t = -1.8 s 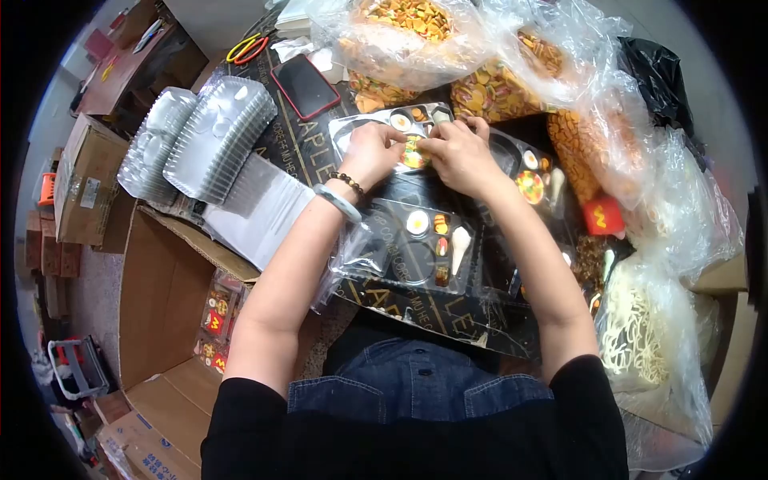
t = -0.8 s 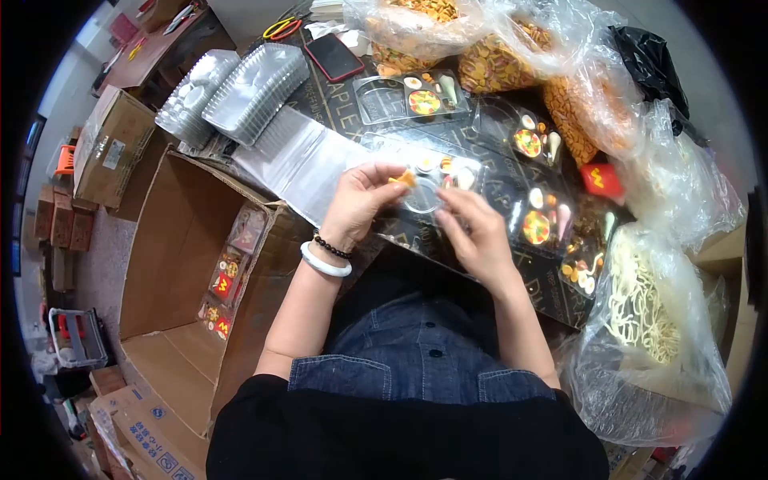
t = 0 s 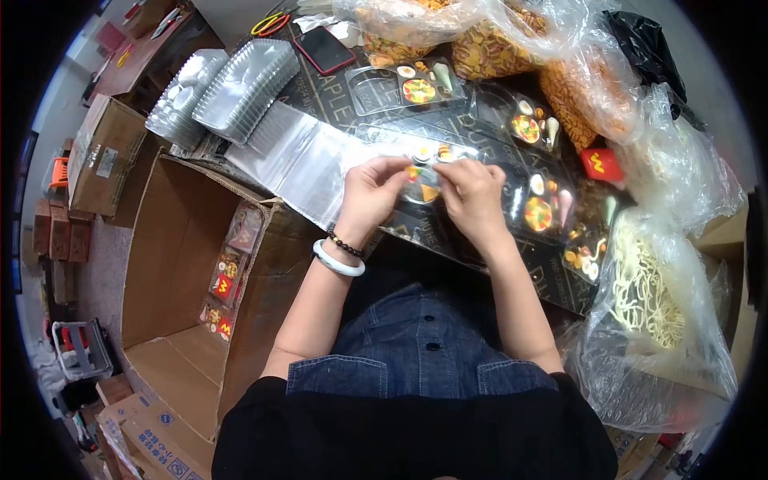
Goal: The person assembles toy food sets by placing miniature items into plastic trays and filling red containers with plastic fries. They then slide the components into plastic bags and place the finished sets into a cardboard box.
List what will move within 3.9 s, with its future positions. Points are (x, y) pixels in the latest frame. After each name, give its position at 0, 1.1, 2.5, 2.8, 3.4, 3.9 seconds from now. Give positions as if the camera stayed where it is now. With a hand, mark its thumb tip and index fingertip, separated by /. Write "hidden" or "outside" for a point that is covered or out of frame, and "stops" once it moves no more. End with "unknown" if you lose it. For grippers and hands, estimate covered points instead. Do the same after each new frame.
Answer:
handful of toy pizza slices: hidden hidden hidden hidden (408, 16) (410, 149)
left hand: (409, 173)/(414, 166) (410, 176)/(412, 170) (405, 1)/outside (397, 7)/(387, 2) outside/(413, 4) (398, 128)/(413, 126)
right hand: (440, 183)/(438, 173) (434, 181)/(438, 185) (506, 172)/(509, 163) (502, 166)/(504, 157) (491, 109)/(503, 85) (442, 101)/(420, 101)

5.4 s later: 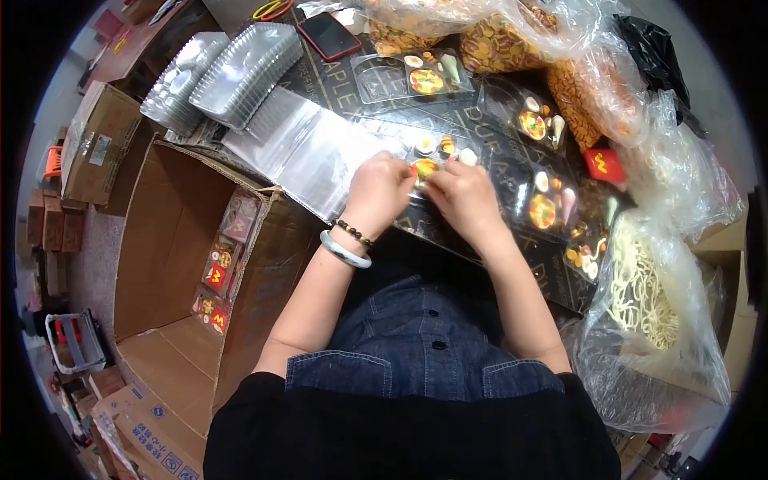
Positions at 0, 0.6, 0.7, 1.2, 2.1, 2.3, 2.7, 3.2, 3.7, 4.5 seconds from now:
clear plastic toy food tray: (419, 166) (420, 163) (419, 165) (420, 154) stops
handful of toy pizza slices: (414, 173) (402, 173) (401, 174) (409, 177) (406, 169) (392, 168) (397, 174) (316, 205) (393, 195) (416, 160)
left hand: (411, 179)/(406, 175) (409, 175)/(400, 172) (408, 177)/(402, 172) (421, 184)/(422, 147) (408, 172)/(406, 163) (411, 176)/(411, 156) (408, 185)/(413, 152) (340, 202)/(343, 193) (406, 194)/(413, 185) (417, 159)/(407, 157)
right hand: (433, 186)/(437, 181) (441, 182)/(445, 180) (441, 182)/(443, 181) (426, 171)/(425, 164) (433, 181)/(439, 180) (436, 172)/(439, 169) (419, 183)/(417, 169) (375, 232)/(365, 221) (420, 206)/(417, 191) (442, 173)/(446, 175)

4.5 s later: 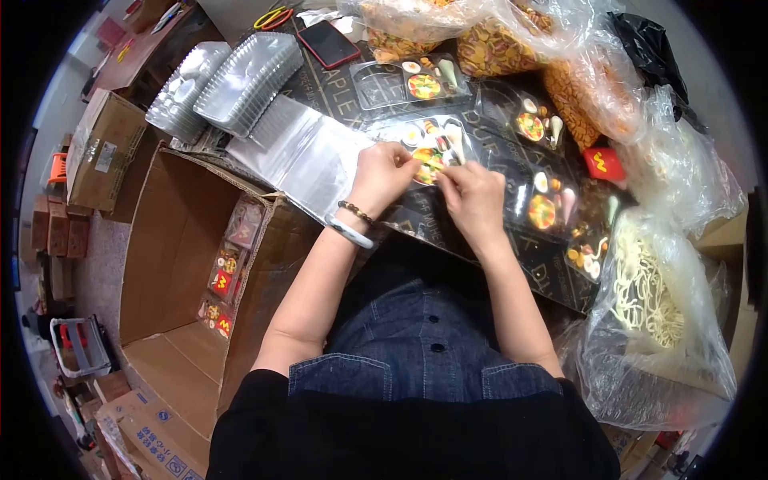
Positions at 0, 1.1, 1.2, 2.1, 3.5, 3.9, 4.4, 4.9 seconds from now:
clear plastic toy food tray: (532, 204) (532, 204) (532, 204) (532, 204) (532, 204) (532, 204) (537, 193) (525, 186)
stack of red fry containers: (604, 163) (604, 163) (604, 163) (604, 163) (590, 170) (618, 172) (615, 232) (614, 248)
left hand: (416, 163)/(406, 162) (431, 180)/(422, 157) (429, 180)/(424, 160) (410, 4)/(398, 3) outside (532, 150)/(539, 117) (543, 244)/(563, 206) (544, 248)/(554, 204)
right hand: (441, 176)/(445, 178) (444, 178)/(448, 160) (445, 177)/(445, 159) (509, 190)/(511, 179) (610, 161)/(614, 161) (633, 179)/(630, 183) (631, 258)/(628, 259) (630, 276)/(627, 276)

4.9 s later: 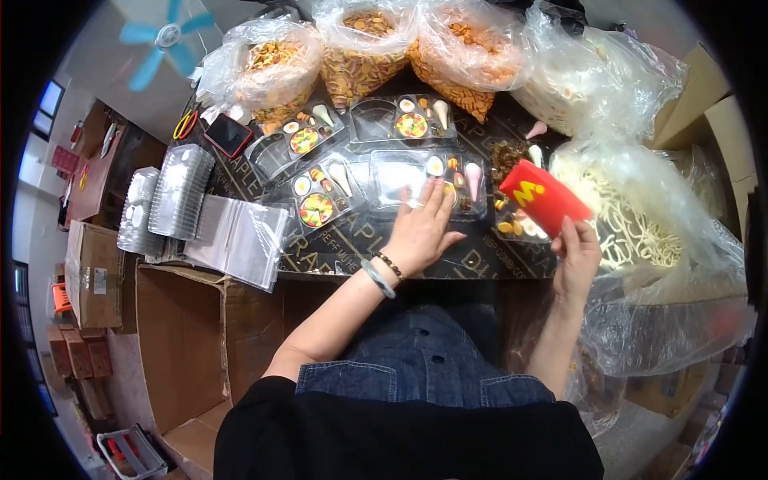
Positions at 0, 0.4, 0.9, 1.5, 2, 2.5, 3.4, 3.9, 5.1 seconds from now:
stack of red fry containers: (544, 199) (511, 223) (446, 206) (461, 200) (505, 172) (486, 129) stops
red fry container: hidden hidden (520, 174) (513, 113) stops
red fry container: hidden hidden hidden hidden (535, 174) (568, 180) (572, 236) (601, 223) (565, 229)
large clear bag of plastic fries: (636, 234) (636, 234) (636, 234) (636, 234) (636, 234) (636, 234) (624, 251) (632, 247) (636, 244)
left hand: (461, 236)/(451, 190) (486, 267)/(490, 189) (441, 237)/(428, 178) (467, 227)/(473, 165) (513, 196)/(531, 146) (571, 201)/(584, 144) (566, 221)/(568, 215) (599, 209)/(603, 204) (560, 215)/(560, 206)
right hand: (568, 222)/(567, 223) (526, 232)/(525, 232) (530, 173)/(525, 179) (483, 209)/(484, 210) (545, 183)/(544, 187) (574, 190)/(569, 195) (657, 200)/(668, 196) (657, 202)/(669, 191) (611, 213)/(612, 213)

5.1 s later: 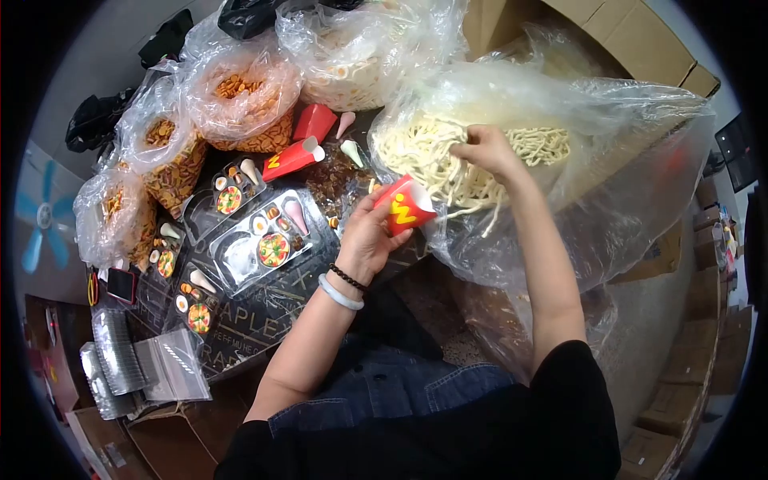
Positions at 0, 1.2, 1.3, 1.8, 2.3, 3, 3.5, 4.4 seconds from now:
red fry container: (404, 205) (398, 182) (403, 182) (393, 187) (392, 203) (333, 229) (296, 256) (235, 293)
bunch of pale plastic fries: (457, 156) (421, 164) (422, 163) (413, 177) (407, 192) (347, 213) (303, 242) (245, 281)
left hand: (388, 197)/(388, 186) (392, 168)/(389, 166) (393, 169)/(392, 165) (383, 177)/(381, 171) (377, 194)/(376, 189) (315, 214)/(325, 205) (274, 250)/(283, 237) (228, 291)/(227, 281)
right hand: (453, 153)/(456, 152) (415, 173)/(416, 138) (416, 174)/(416, 138) (439, 180)/(464, 188) (462, 149)/(466, 151) (369, 229)/(353, 180) (301, 233)/(293, 217) (246, 285)/(243, 284)

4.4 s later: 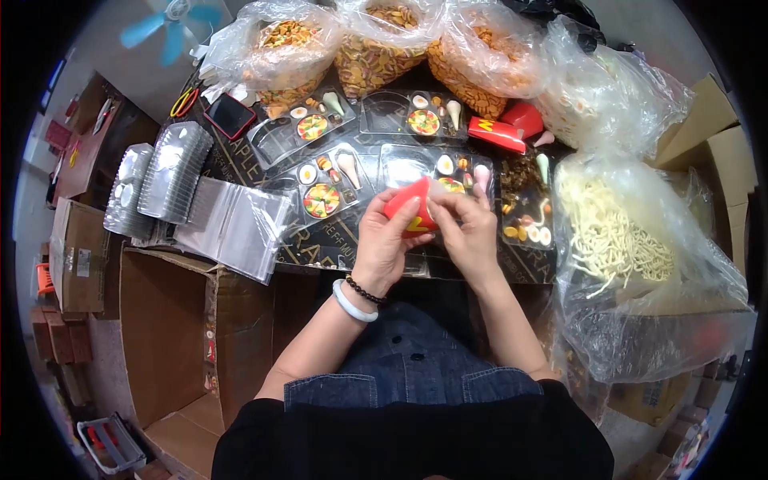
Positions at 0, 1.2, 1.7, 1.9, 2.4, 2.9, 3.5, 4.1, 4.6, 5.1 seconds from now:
red fry container: (523, 118) (523, 118) (523, 118) (523, 118) (523, 118) (522, 116) (534, 112) (555, 236) (562, 235) (568, 237)
red fry container: (412, 208) (410, 185) (404, 182) stops
bunch of pale plastic fries: (431, 204) (412, 166) (407, 163) stops
left hand: (413, 201)/(407, 190) (415, 180)/(398, 148) (405, 122)/(406, 120) (406, 120)/(406, 117) (501, 262)/(516, 248) (521, 242)/(522, 224) (516, 161)/(507, 154) (555, 223)/(559, 212) (560, 224)/(562, 213) (567, 221)/(569, 216)
right hand: (436, 209)/(430, 206) (460, 135)/(454, 135) (459, 138)/(456, 140) (456, 140)/(454, 140) (551, 158)/(549, 154) (533, 121)/(539, 121) (543, 115)/(546, 115) (578, 236)/(578, 237) (617, 240)/(618, 240) (612, 242)/(624, 240)

